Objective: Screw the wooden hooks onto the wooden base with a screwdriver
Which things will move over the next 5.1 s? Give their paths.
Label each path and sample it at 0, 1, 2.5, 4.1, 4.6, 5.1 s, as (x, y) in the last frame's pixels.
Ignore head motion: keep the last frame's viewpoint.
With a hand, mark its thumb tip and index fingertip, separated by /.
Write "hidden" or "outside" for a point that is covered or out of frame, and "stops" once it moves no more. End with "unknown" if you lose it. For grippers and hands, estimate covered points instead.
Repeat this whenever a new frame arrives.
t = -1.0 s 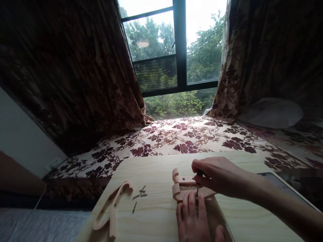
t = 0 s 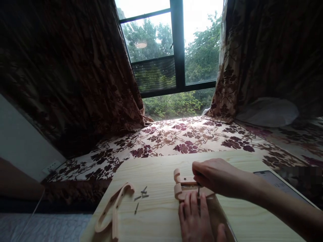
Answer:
left hand: (219, 220)/(202, 193) (226, 223)/(203, 195) (227, 228)/(205, 199) unknown
right hand: (198, 175)/(199, 177) (200, 176)/(201, 179) (198, 180)/(203, 182) (202, 183)/(202, 189) (204, 182)/(205, 187) (206, 183)/(206, 186)

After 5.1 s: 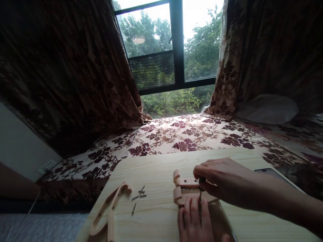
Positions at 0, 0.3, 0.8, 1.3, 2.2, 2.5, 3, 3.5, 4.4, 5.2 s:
right hand: (207, 183)/(207, 187) (204, 182)/(209, 188) (205, 181)/(209, 188) (202, 181)/(204, 185) (200, 183)/(206, 189) (203, 184)/(203, 187) (201, 181)/(205, 184) (201, 180)/(206, 186) (203, 181)/(200, 184) (200, 178)/(202, 183)

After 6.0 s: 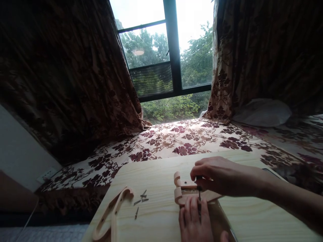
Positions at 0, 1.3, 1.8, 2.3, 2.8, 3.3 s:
left hand: (224, 224)/(203, 199) (218, 218)/(203, 200) unknown

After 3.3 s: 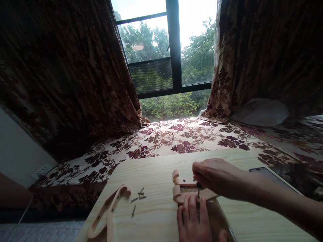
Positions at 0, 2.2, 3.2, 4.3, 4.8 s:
left hand: (222, 225)/(203, 198) (193, 207)/(202, 198) (228, 229)/(204, 199) (222, 224)/(203, 198) (222, 225)/(203, 198)
right hand: (197, 175)/(201, 181) (197, 179)/(201, 184) (202, 182)/(205, 187) (200, 181)/(199, 182) (197, 178)/(200, 180)

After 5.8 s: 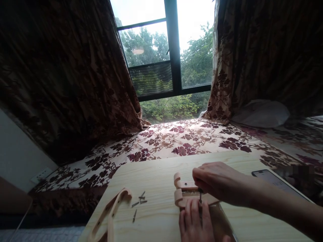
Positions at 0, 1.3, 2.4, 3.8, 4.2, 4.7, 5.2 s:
left hand: (225, 228)/(205, 201) (224, 225)/(205, 202) (232, 232)/(205, 201) (231, 231)/(206, 201) stops
right hand: (198, 181)/(203, 187) (200, 181)/(206, 187) (206, 182)/(208, 187) (204, 184)/(208, 191) (199, 182)/(203, 184) (198, 181)/(204, 187) (203, 186)/(206, 192)

